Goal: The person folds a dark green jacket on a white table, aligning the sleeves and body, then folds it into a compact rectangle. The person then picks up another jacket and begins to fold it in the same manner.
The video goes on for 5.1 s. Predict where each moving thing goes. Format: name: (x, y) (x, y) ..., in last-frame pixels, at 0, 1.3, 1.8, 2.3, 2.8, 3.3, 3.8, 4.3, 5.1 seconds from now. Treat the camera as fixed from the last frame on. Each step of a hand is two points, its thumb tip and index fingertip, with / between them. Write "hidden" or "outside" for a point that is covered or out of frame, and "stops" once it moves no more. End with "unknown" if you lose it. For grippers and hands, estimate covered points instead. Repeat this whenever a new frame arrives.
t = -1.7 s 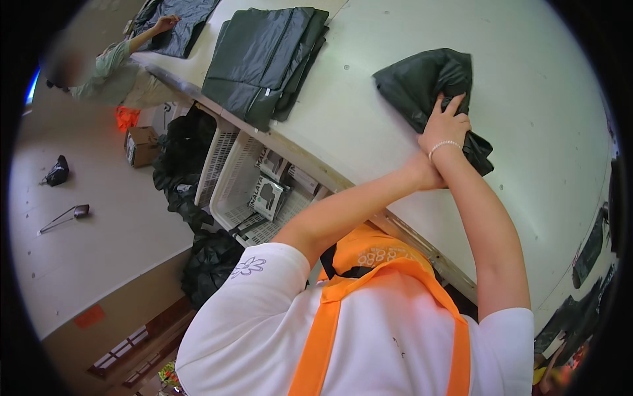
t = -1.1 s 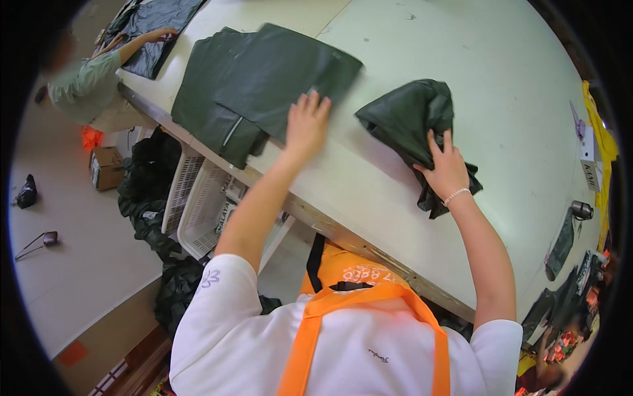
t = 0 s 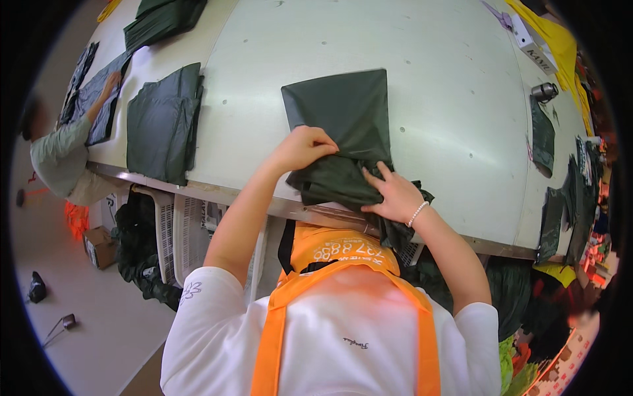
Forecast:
folded dark green jacket: (346, 186) (373, 206) (391, 158) (364, 149) (359, 151) (372, 136) (382, 129) (395, 141) (406, 149)
dark green Himalaya packaging bag: (338, 114) (366, 124) (403, 92) (367, 93) (368, 95) (379, 93) (405, 104) (419, 119) (423, 123)
left hand: (332, 143)/(333, 143) (408, 183)/(403, 178) (352, 158)/(357, 125) (361, 165)/(359, 159) (361, 162)/(359, 153) (364, 161)/(366, 149) (394, 168)/(425, 151) (394, 175)/(425, 156) (403, 163)/(438, 155)
right hand: (366, 213)/(366, 172) (361, 166)/(365, 150) (425, 106)/(410, 100) (384, 116)/(386, 105) (359, 118)/(368, 104) (369, 199)/(366, 182) (385, 164)/(378, 157) (393, 179)/(386, 170) (409, 180)/(402, 172)

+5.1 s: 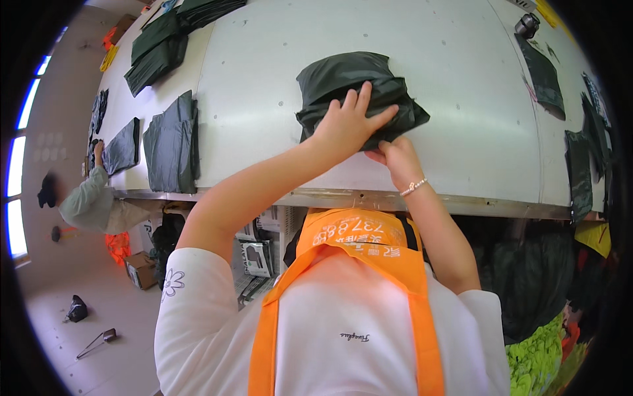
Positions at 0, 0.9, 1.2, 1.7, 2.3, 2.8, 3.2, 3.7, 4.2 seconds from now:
dark green Himalaya packaging bag: (346, 74) (344, 84) (352, 94) (356, 99) (348, 133) (340, 159) (340, 161) (348, 164) (355, 166)
left hand: (363, 125)/(395, 106) (390, 128)/(400, 115) (392, 125)/(409, 113) (398, 109)/(412, 100) (387, 165)/(397, 149) (384, 143)/(380, 120) (372, 145)/(374, 119) (364, 127)/(363, 107) (368, 105)/(369, 108)
right hand: (379, 142)/(371, 136) (416, 130)/(424, 123) (383, 164)/(381, 156) (388, 152)/(387, 147) (394, 179)/(398, 180) (387, 133)/(388, 130) (382, 136)/(384, 129) (376, 108)/(375, 109) (373, 100)/(378, 104)

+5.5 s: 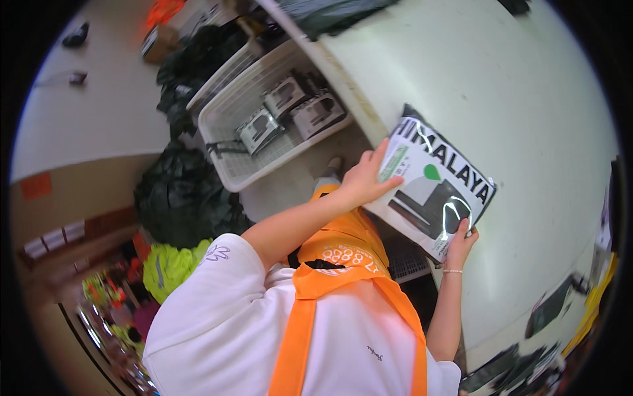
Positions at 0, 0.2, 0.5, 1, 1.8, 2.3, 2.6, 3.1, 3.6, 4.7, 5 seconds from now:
dark green Himalaya packaging bag: (433, 183) (361, 170) (274, 159) (253, 143) hidden hidden hidden hidden hidden hidden hidden
dark green hooded jacket: hidden hidden hidden hidden (369, 311) (371, 293) (376, 315) (362, 358) outside outside outside
left hand: (396, 180)/(381, 142) (313, 181)/(290, 158) (232, 164)/(229, 169) (260, 192)/(257, 196) (431, 263)/(455, 254) (448, 308)/(468, 297) (447, 302)/(466, 296) (392, 341)/(388, 328) outside (439, 375)/(478, 357) (440, 368)/(477, 352)
right hand: (464, 218)/(468, 223) (401, 195)/(425, 174) (274, 139)/(295, 122) (301, 177)/(311, 174) (350, 292)/(347, 291) (376, 290)/(377, 291) (374, 324)/(373, 318) (340, 381)/(347, 375) (332, 387)/(333, 386) (341, 393)/(346, 393) outside

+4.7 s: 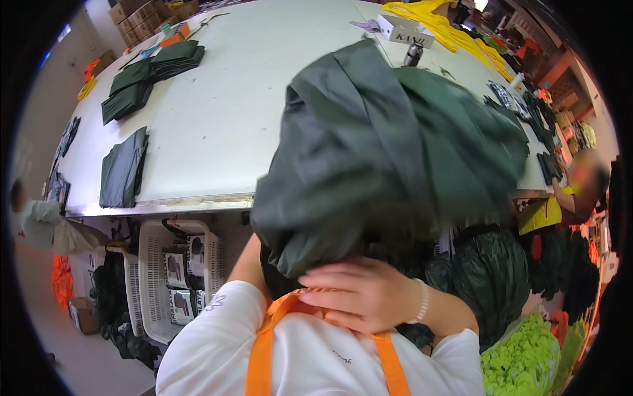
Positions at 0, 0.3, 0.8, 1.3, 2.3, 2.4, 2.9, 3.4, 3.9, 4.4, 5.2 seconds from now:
dark green hooded jacket: (381, 158) (347, 159) (346, 191) (318, 171) (353, 214) (355, 215) (197, 133) (292, 133) (286, 137) (277, 146) (269, 135)
left hand: (397, 190)/(377, 141) (353, 177)/(341, 136) (336, 126)/(329, 105) (351, 180)/(357, 152) (214, 198)/(212, 195) (195, 196)/(193, 193) (70, 110)/(62, 108) (231, 87)/(224, 91) (236, 98)/(229, 96) (286, 132)/(287, 137) (275, 107)/(283, 122)
right hand: (331, 301)/(324, 290) (389, 169)/(411, 114) (366, 215)/(382, 189) (283, 290)/(269, 269) unknown

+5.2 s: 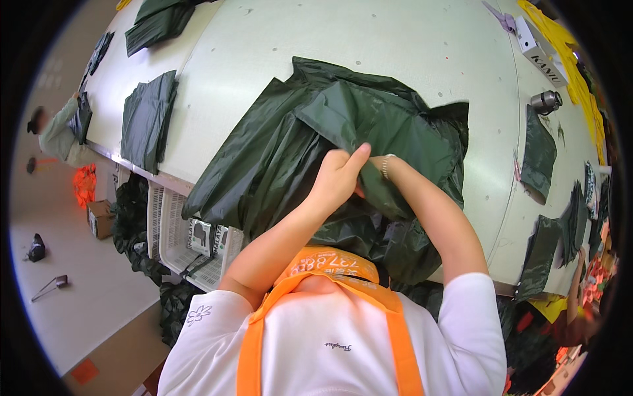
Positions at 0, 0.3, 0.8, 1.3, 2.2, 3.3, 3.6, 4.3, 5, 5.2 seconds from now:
dark green hooded jacket: (341, 163) (345, 163) (357, 163) (341, 166) (340, 160) (347, 161) (347, 167) stops
left hand: (364, 149)/(367, 175) (307, 147)/(318, 141) (297, 112)/(292, 107) (358, 185)/(363, 171) (298, 119)/(289, 98) (381, 140)/(382, 145) (370, 166)/(377, 148) (360, 160)/(365, 149) (359, 134)/(361, 128) (365, 134)/(371, 124)
right hand: (351, 188)/(350, 192) (414, 155)/(408, 149) (446, 169)/(446, 167) (449, 141)/(452, 150) (365, 192)/(367, 178) (373, 184)/(378, 174) (377, 154)/(384, 159) (373, 143)/(380, 141) (371, 134)/(375, 131) (376, 123)/(378, 124)

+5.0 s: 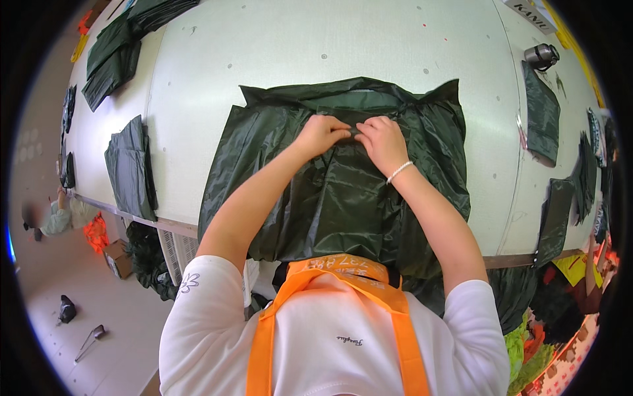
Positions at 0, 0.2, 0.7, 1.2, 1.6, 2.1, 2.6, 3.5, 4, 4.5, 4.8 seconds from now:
dark green hooded jacket: (338, 178) (339, 178) (343, 171) (338, 164) (347, 164) (354, 159) (353, 157) (355, 172) (312, 199) (297, 211) (292, 210)
small thread snips: (522, 136) (522, 136) (522, 136) (522, 136) (522, 136) (522, 136) (522, 136) (514, 125) (264, 144) (228, 147) (222, 146)
left hand: (345, 137)/(346, 129) (351, 137)/(356, 124) (329, 91)/(328, 82) (351, 101)/(362, 86) (388, 105)/(389, 81) (400, 99)/(395, 85) (381, 76)/(372, 78) (270, 128)/(264, 122) (261, 136)/(266, 127) stops
right hand: (358, 136)/(362, 131) (361, 120)/(364, 120) (362, 110)/(359, 102) (367, 83)/(371, 83) (414, 93)/(409, 80) (411, 88)/(412, 85) (418, 84)/(422, 84) (512, 132)/(513, 127) (295, 133)/(299, 122) (275, 131)/(267, 115) (275, 122)/(264, 113)

